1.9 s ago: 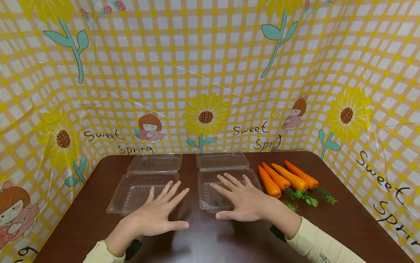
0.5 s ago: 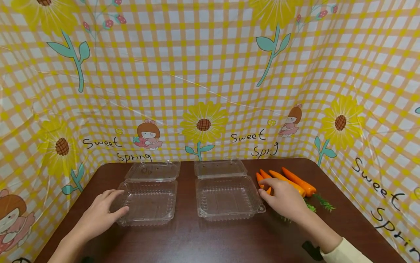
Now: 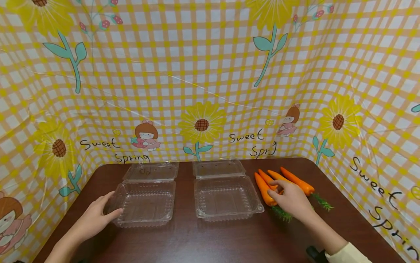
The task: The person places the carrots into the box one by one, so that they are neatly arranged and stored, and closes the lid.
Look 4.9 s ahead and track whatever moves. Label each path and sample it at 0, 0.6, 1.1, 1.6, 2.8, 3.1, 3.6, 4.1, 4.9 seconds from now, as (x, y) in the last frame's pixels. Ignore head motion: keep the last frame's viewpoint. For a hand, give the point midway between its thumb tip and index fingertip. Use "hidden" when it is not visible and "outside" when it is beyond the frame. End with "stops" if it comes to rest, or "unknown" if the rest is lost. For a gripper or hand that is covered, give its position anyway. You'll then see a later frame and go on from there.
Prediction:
orange toy carrot: (264, 191) (264, 191) (266, 192) (264, 190) (261, 191) (262, 184) (248, 173) (221, 169) (180, 174)
right hand: (277, 185) (279, 195) (279, 200) (282, 202) (284, 200) (284, 195) (269, 179) (245, 172) (205, 175)

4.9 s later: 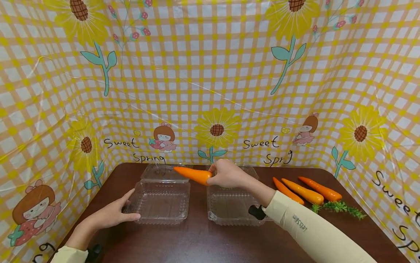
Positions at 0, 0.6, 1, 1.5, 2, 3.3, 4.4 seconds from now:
orange toy carrot: (195, 175) (172, 185) (163, 191) (161, 195) stops
right hand: (218, 179) (197, 186) (189, 192) (187, 192) (185, 192) (210, 184) (268, 184)

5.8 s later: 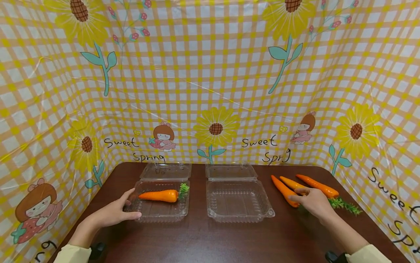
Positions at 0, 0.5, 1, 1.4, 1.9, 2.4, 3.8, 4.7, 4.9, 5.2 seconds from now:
orange toy carrot: (286, 192) (287, 192) (287, 192) (288, 192) (287, 193) (282, 187) (235, 174) (194, 182) (187, 187) (176, 190)
right hand: (299, 191) (303, 195) (304, 204) (306, 204) (306, 203) (299, 193) (256, 178) (218, 184) (210, 187) (200, 190)

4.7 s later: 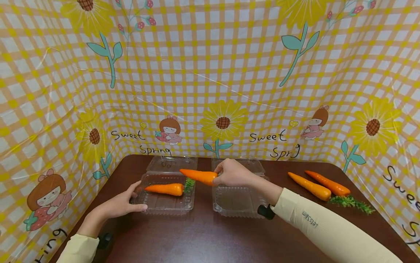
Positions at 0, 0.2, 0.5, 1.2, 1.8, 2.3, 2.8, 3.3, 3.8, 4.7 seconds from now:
orange toy carrot: (200, 177) (193, 181) (182, 184) (166, 196) (164, 201) stops
right hand: (225, 180) (216, 183) (206, 185) (193, 196) (186, 197) (189, 189) (200, 173) (201, 165) (204, 170) (206, 169)

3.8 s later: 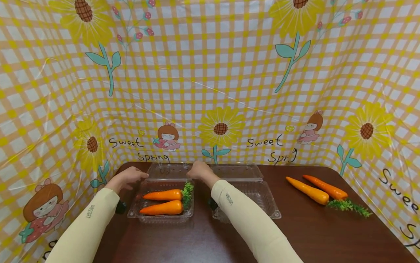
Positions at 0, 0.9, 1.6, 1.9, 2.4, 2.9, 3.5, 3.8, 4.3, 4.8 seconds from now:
left hand: (159, 176) (162, 175) (160, 166) (159, 161) (152, 157) (148, 164) (146, 183) (145, 193) (145, 205) (146, 207)
right hand: (202, 175) (204, 175) (207, 169) (207, 168) (203, 168) (201, 172) (201, 181) (203, 188) (205, 197) (207, 207)

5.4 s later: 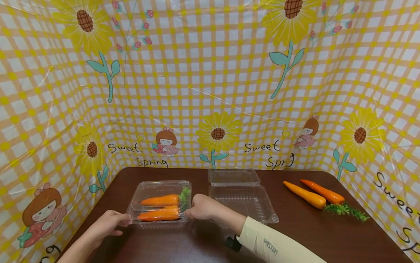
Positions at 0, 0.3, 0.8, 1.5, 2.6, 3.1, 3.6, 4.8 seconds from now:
left hand: (145, 217) (145, 218) (144, 217) (142, 215) (142, 211) (140, 210) (137, 199) (208, 200)
right hand: (202, 215) (203, 215) (202, 212) (198, 213) (197, 213) (201, 210) (224, 201) (271, 190)

